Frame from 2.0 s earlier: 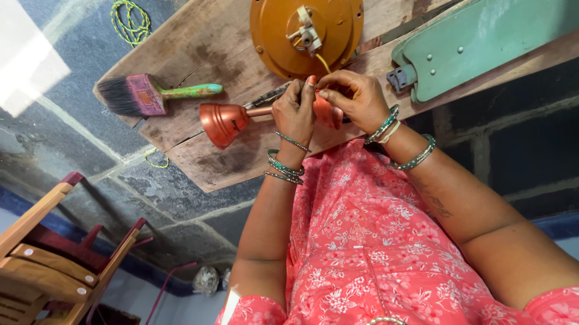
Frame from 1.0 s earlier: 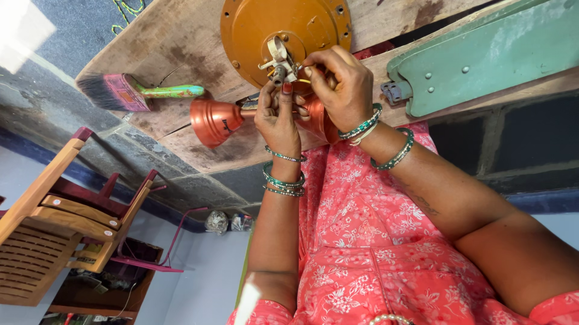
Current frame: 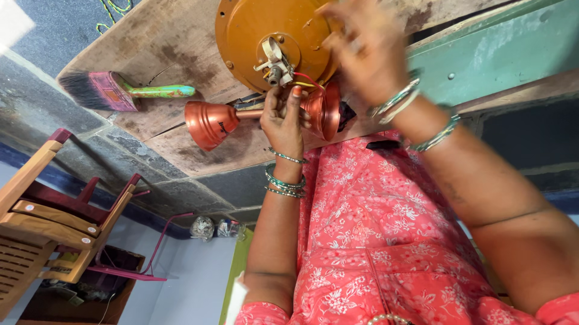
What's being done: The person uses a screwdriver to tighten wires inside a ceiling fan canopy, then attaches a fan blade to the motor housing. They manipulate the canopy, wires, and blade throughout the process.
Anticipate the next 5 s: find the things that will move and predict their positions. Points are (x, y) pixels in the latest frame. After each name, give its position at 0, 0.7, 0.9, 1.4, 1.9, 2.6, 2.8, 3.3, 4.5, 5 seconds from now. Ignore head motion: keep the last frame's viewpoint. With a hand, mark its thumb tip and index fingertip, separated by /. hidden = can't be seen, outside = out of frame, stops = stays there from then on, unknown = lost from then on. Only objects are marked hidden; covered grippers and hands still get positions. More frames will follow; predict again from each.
green and yellow screwdriver: hidden hidden (378, 65) (357, 111) (368, 114) (386, 98) (368, 108) (365, 118) (366, 119) (377, 97)
red and yellow wires: (308, 81) (310, 78) (342, 73) stops
left hand: (295, 91)/(288, 83) (293, 91)/(292, 83) (285, 90)/(276, 79) (325, 81)/(312, 57) (318, 78)/(307, 54) (320, 78)/(304, 55) (319, 78)/(304, 55) (320, 79)/(307, 55) (317, 77)/(305, 52) (314, 77)/(301, 51)

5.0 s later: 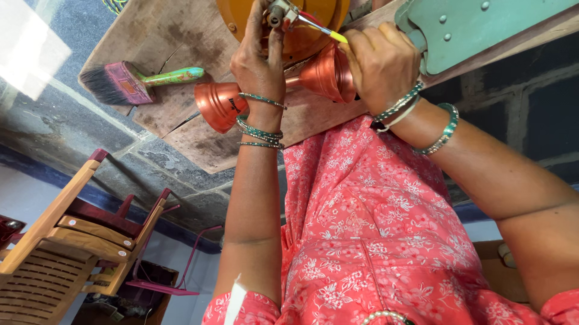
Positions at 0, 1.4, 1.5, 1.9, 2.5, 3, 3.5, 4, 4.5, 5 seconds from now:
green and yellow screwdriver: (341, 38) (324, 6) (316, 7) (318, 8) (311, 9) (325, 1) (339, 14) (343, 27) (319, 8) (314, 19)
red and yellow wires: (312, 21) (311, 18) (309, 19) (310, 20) (302, 17) (312, 18) (316, 17) (311, 23) (310, 7) outside
left hand: (277, 28)/outside (278, 33)/(263, 2) (277, 33)/(263, 2) (278, 33)/(261, 3) (277, 34)/(261, 2) (277, 36)/(261, 5) (315, 45)/(308, 20) (306, 43)/(305, 43) (284, 32)/outside (281, 39)/(277, 7)
right hand: (342, 46)/(350, 43) (327, 9)/outside (324, 11)/outside (323, 12)/outside (314, 15)/(309, 9) (315, 10)/outside (330, 19)/outside (329, 34)/(329, 24) (331, 8)/outside (332, 20)/(314, 2)

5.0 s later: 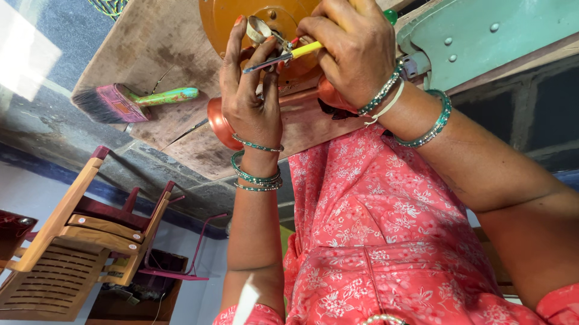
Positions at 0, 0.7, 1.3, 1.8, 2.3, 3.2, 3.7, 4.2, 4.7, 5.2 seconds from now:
green and yellow screwdriver: (309, 48) (314, 20) (325, 24) (313, 36) (322, 45) (339, 64) (336, 60) (334, 62) (321, 46) (323, 48)
red and yellow wires: (295, 43) (300, 53) (304, 53) (297, 56) (292, 38) stops
left hand: (276, 66)/(271, 38) (278, 71)/(282, 43) (280, 66)/(281, 43) (283, 65)/(285, 38) (277, 57)/(282, 38) (266, 44)/(265, 29) (268, 45)/(265, 30) (267, 51)/(264, 33) (264, 49)/(260, 31) (261, 51)/(256, 33)
right hand: (328, 47)/(309, 32) (304, 50)/(299, 30) (316, 41)/(314, 35) (308, 45)/(305, 37) unknown

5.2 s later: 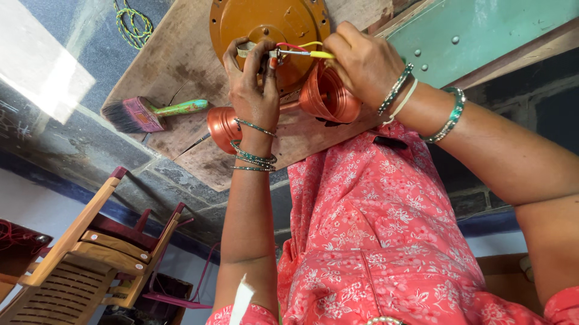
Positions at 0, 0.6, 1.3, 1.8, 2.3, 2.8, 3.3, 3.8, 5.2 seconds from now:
green and yellow screwdriver: (325, 55) (324, 58) (317, 43) (316, 51) (393, 82) (399, 135) (350, 224) (291, 242) (296, 285)
left hand: (272, 60)/(268, 44) (270, 63)/(271, 46) (268, 59)/(265, 44) (265, 64)/(263, 46) (248, 90)/(216, 66) (290, 161)/(287, 152) (295, 190)/(295, 182) (313, 206)/(312, 198) (281, 295)/(287, 282)
right hand: (333, 59)/(335, 48) (325, 61)/(326, 54) (331, 47)/(321, 36) (317, 54)/(317, 51) (390, 83)/(393, 78) (401, 141)/(398, 121) (358, 224)/(351, 208) (307, 235)/(290, 224) (303, 271)/(293, 262)

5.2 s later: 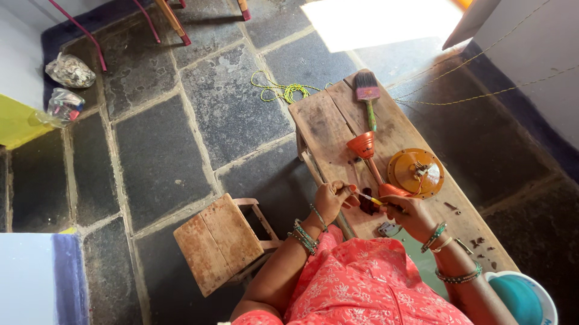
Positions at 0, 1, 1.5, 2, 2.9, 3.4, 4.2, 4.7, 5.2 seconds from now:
copper fan downrod with two canopies: (375, 172) (374, 165) (425, 145) (466, 155) (451, 156) (452, 155) (461, 151) (459, 146) (414, 138)
green and yellow screwdriver: (377, 202) (411, 207) (437, 235) (450, 235) (458, 231) stops
red and yellow wires: (419, 187) (419, 187) (419, 187) (419, 187) (419, 187) (419, 187) (464, 179) (470, 179) (479, 175)
left hand: (349, 183)/(353, 188) (375, 158)/(373, 160) (426, 148)/(425, 144) (453, 165)/(457, 161) (461, 165)/(459, 164) (467, 161)/(463, 153) (465, 165)/(458, 146) (458, 154)/(447, 138) (413, 161)/(422, 167)
right hand: (386, 208)/(380, 199) (405, 199)/(410, 193) (430, 224)/(429, 220) (442, 236)/(450, 234) (457, 186)/(474, 180) (461, 185)/(467, 176) (454, 175)/(464, 171) stops

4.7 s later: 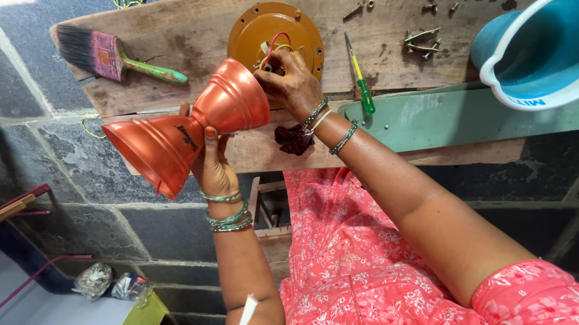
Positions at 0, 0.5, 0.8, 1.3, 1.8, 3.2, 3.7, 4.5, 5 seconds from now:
copper fan downrod with two canopies: (197, 122) (189, 118) (177, 98) (181, 102) (174, 92) (176, 101) (171, 93) (192, 92) (197, 76)
long metal bolt: (353, 11) (353, 11) (353, 11) (353, 11) hidden hidden hidden (305, 87) (294, 71)
left hand: (213, 131)/(185, 111) (232, 112)/(244, 101) (220, 114)/(232, 94) (206, 103)/(222, 82) (208, 98)/(222, 90) (205, 97)/(220, 81) (200, 95)/(217, 73) (193, 86)/(207, 62) (203, 82)/(215, 59)
right hand: (263, 88)/(253, 72) (261, 90)/(252, 77) (260, 86)/(251, 72) (279, 81)/(266, 62) (369, 35)/(367, 36) (390, 22)/(393, 17) unknown

